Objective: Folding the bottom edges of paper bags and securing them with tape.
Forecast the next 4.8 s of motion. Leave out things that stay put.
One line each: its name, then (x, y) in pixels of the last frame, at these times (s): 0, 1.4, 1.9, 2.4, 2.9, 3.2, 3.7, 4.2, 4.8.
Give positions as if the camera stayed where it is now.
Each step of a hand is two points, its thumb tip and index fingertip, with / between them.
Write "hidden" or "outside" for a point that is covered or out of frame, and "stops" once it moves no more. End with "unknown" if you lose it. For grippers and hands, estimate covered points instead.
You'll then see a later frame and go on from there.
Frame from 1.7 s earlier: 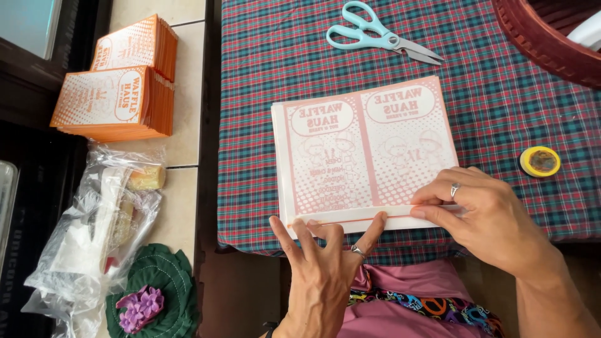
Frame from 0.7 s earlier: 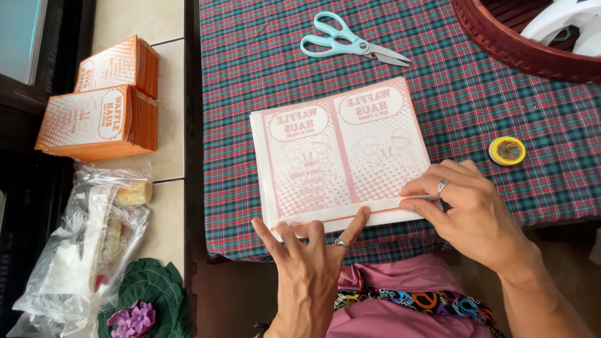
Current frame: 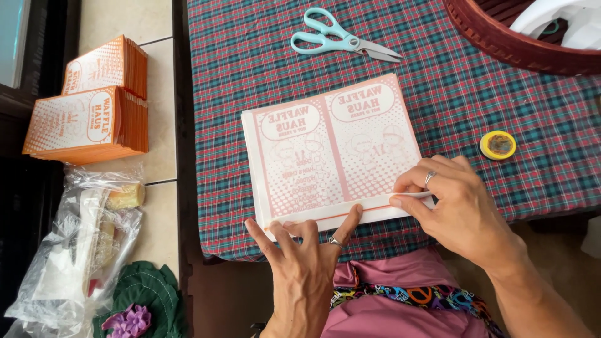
Waffle Haus printed paper sheet: (334, 150) (328, 155) (326, 158) (319, 162) stops
small yellow tape roll: (498, 145) (498, 145) (443, 172) (417, 196) (396, 205) (430, 189) (389, 208) (345, 217) (319, 226)
left hand: (309, 233)/(363, 206) (293, 240)/(354, 207) (303, 243)/(352, 208) (307, 244)/(347, 209) (306, 246)/(347, 211) (302, 244)/(348, 211) (309, 242)/(347, 210) (299, 251)/(309, 218) (320, 260)/(299, 220)
right hand: (392, 203)/(400, 197) (438, 174)/(437, 163) (430, 185)/(440, 170) (402, 211)/(405, 193) (385, 217)/(384, 204) (415, 203)/(418, 185) (378, 226)/(376, 209) (336, 235)/(331, 218) (312, 244)/(301, 216)

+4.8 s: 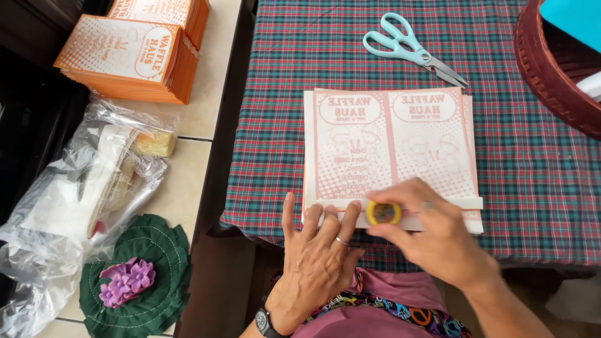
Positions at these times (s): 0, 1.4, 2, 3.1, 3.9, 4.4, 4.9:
small yellow tape roll: (383, 212) (360, 204) (349, 204) (326, 193) (282, 170) (277, 177) (277, 177)
left hand: (361, 248)/(356, 203) (376, 215)/(366, 207) (364, 224)/(359, 214) (336, 207)/(334, 193) (290, 183)/(294, 170) (334, 212)/(331, 212) (331, 196)/(323, 221)
right hand: (368, 229)/(372, 197) (406, 218)/(400, 211) (409, 218)/(403, 213) (410, 219)/(404, 209) (406, 229)/(402, 210) (404, 227)/(400, 211) (396, 225)/(396, 212)

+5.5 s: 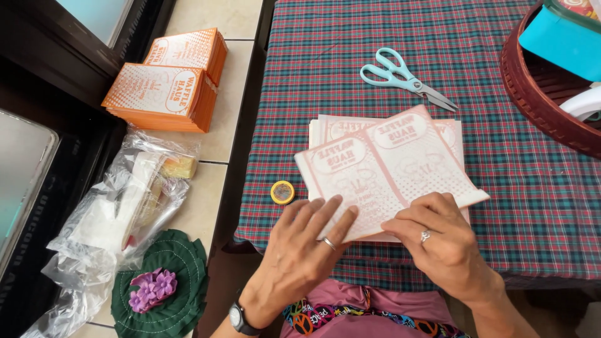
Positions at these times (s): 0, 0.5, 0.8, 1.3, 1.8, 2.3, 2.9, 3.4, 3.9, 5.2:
Waffle Haus printed paper sheet: (387, 173) (371, 160) (375, 154) (382, 153) (387, 150) (386, 150) (387, 149) (386, 149) (388, 147) (391, 149)
left hand: (348, 233)/(355, 208) (375, 228)/(380, 217) (391, 221)/(390, 247) (409, 218)/(406, 237) (432, 210)/(416, 212) (431, 210)/(415, 211) (431, 210)/(415, 211) (431, 209)/(416, 211) (432, 208)/(425, 192) (348, 207)/(339, 207)
right hand: (390, 223)/(386, 225) (425, 209)/(420, 199) (434, 228)/(438, 217) (434, 225)/(440, 222) (448, 222)/(445, 202) (451, 215)/(455, 213) (450, 217)/(454, 216) (448, 215)/(454, 215) (461, 216)/(470, 205) (415, 242)/(417, 217)

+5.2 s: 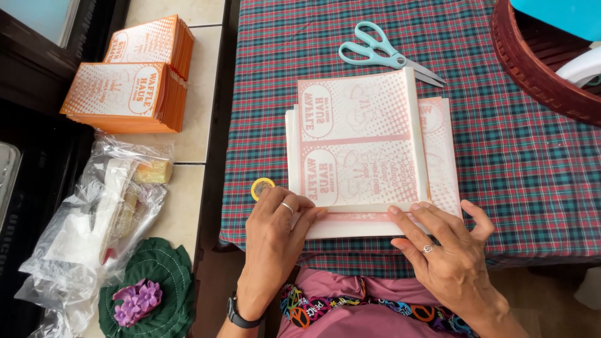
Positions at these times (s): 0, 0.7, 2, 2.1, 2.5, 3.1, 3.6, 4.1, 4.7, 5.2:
left hand: (319, 206)/(309, 207) (317, 205)/(303, 214) (327, 241)/(349, 215) (347, 242)/(348, 213) (337, 210)/(323, 211) (281, 200)/(273, 182) (367, 224)/(368, 204) (364, 225)/(365, 206) (387, 235)/(386, 208) (385, 234)/(388, 208)
right hand: (393, 237)/(393, 210) (395, 233)/(392, 212) (386, 240)/(383, 214) (386, 242)/(385, 215) (383, 239)/(384, 216) (388, 240)/(386, 218) (390, 237)/(387, 218) (392, 239)/(388, 219) (402, 242)/(426, 208) (401, 241)/(422, 206)

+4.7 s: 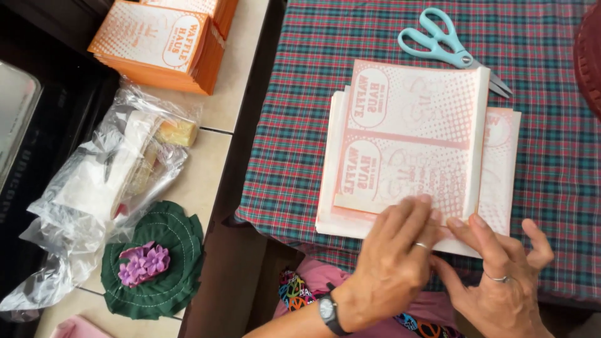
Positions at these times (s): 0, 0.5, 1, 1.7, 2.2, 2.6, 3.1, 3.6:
Waffle Haus printed paper sheet: (413, 141) (411, 140) (411, 141) (414, 142) (406, 140) (407, 139) (389, 157) (394, 174)
small yellow tape roll: hidden hidden hidden (444, 232) (417, 218) (526, 230) (561, 232) (555, 234)
left hand: (431, 242)/(435, 213) (429, 241)/(439, 213) (373, 234)/(392, 216) (445, 242)/(452, 213) (409, 245)/(394, 211) (418, 247)/(396, 212) (404, 253)/(372, 232) (437, 264)/(446, 254)
right hand: (434, 250)/(477, 221) (434, 249)/(475, 218) (431, 252)/(475, 217) (448, 272)/(473, 213) (399, 227)/(412, 224) (497, 227)/(525, 239) (534, 222)/(552, 224) (560, 242)/(589, 231)

